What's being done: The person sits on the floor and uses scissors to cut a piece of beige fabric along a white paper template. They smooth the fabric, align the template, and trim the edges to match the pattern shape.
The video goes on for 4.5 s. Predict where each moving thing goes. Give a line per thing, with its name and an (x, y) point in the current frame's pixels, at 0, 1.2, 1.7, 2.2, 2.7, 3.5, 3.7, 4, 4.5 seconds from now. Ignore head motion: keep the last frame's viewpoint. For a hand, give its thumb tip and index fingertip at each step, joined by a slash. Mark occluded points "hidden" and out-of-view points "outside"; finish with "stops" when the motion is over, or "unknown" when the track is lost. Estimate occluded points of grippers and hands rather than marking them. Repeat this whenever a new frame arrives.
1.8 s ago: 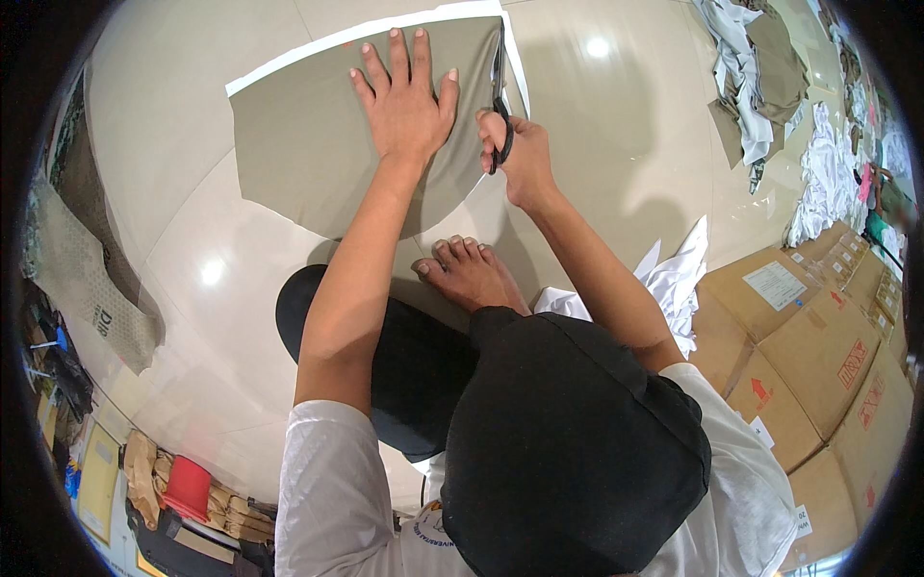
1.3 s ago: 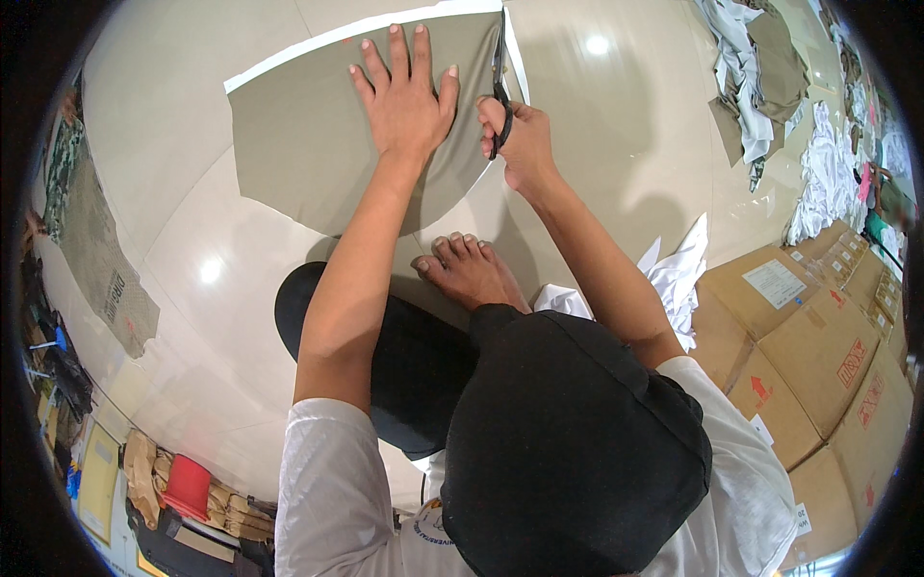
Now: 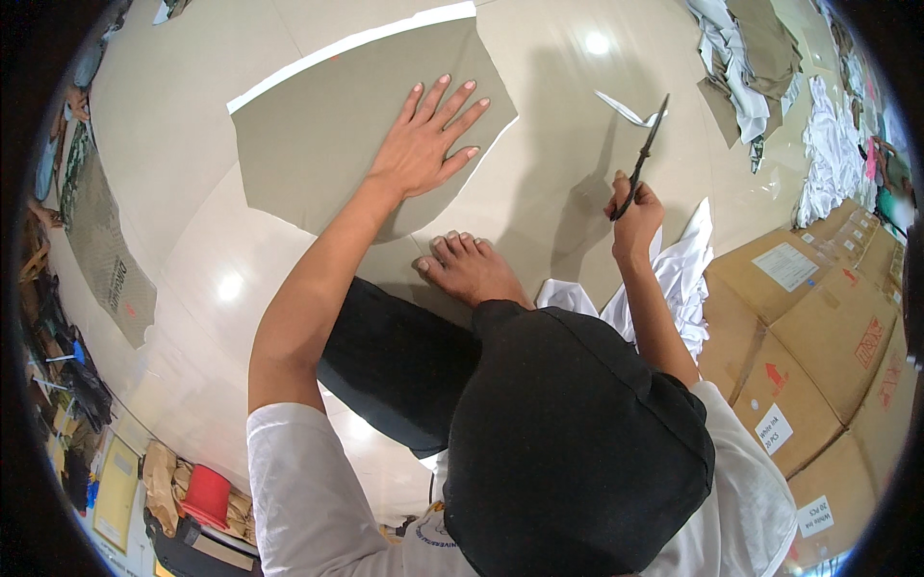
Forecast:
black scissors: (644, 153) (545, 168) (543, 158) (544, 156) (544, 147) (543, 138) (543, 138) (543, 137) (541, 131)
beige fabric piece with white backing: (368, 127) (418, 121) (414, 119) (414, 119) (414, 121) (413, 121) (412, 119) (412, 120) hidden
left hand: (475, 145)/(488, 98) (495, 110)/(470, 66) stops
right hand: (619, 173)/(615, 194) (536, 199)/(540, 214) (533, 186)/(538, 206) (532, 182)/(539, 202) (533, 175)/(540, 194) (530, 165)/(541, 185) (532, 167)/(541, 186) (531, 164)/(540, 184) (528, 158)/(538, 177)

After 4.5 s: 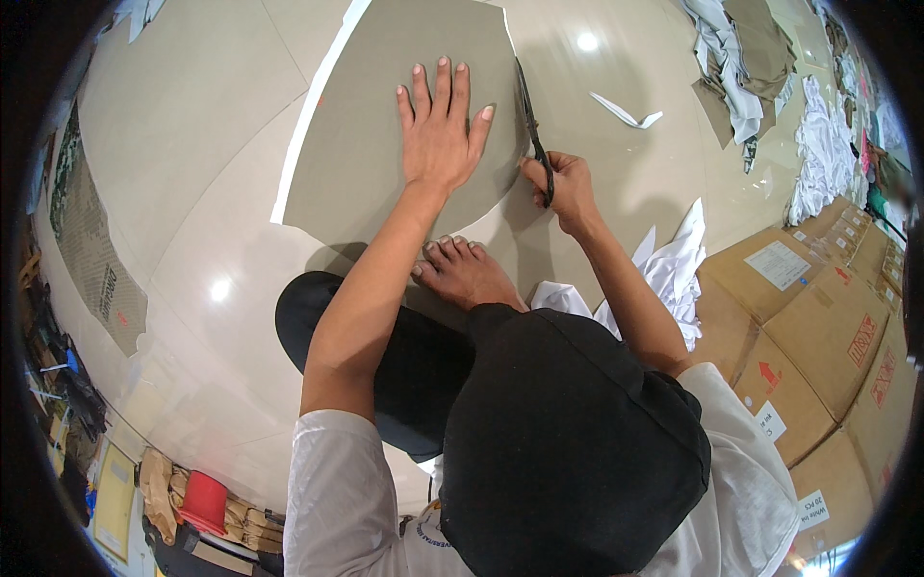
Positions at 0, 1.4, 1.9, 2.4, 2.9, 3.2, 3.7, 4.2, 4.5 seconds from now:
black scissors: (534, 133) (529, 119) (529, 113) (523, 103) (519, 97) (517, 95) (514, 91) stops
right hand: (521, 160)/(531, 179) (516, 142)/(528, 163) (515, 135)/(524, 154) (512, 127)/(522, 146) (506, 119)/(516, 139) (504, 117)/(511, 135) (500, 110)/(508, 131) (499, 104)/(507, 128) (497, 100)/(503, 122)

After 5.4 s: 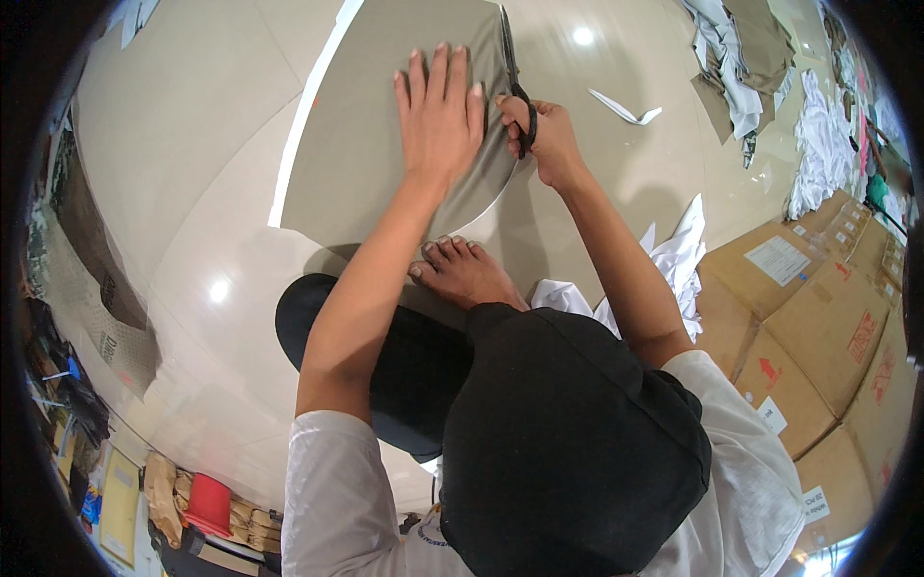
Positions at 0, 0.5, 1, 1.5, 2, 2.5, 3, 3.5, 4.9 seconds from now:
black scissors: (515, 84) (510, 80) (508, 78) (509, 80) (517, 80) (635, 170) (644, 240) (638, 219) (613, 220)
beige fabric piece with white backing: (396, 123) (394, 121) (395, 123) (395, 124) (396, 124) (402, 122) (389, 137) (376, 147) (358, 125)
narrow white strip: (624, 111) (624, 111) (624, 111) (624, 111) (624, 111) (638, 126) (668, 199) (651, 175) (638, 163)
left hand: (482, 89)/(461, 46) (474, 31)/outside unknown
right hand: (500, 100)/(507, 123) (494, 98)/(502, 120) (493, 97)/(502, 119) (493, 99)/(501, 117) (503, 98)/(510, 118) (611, 186)/(606, 201) (626, 253)/(620, 267) (618, 237)/(614, 253) (599, 246)/(599, 255)

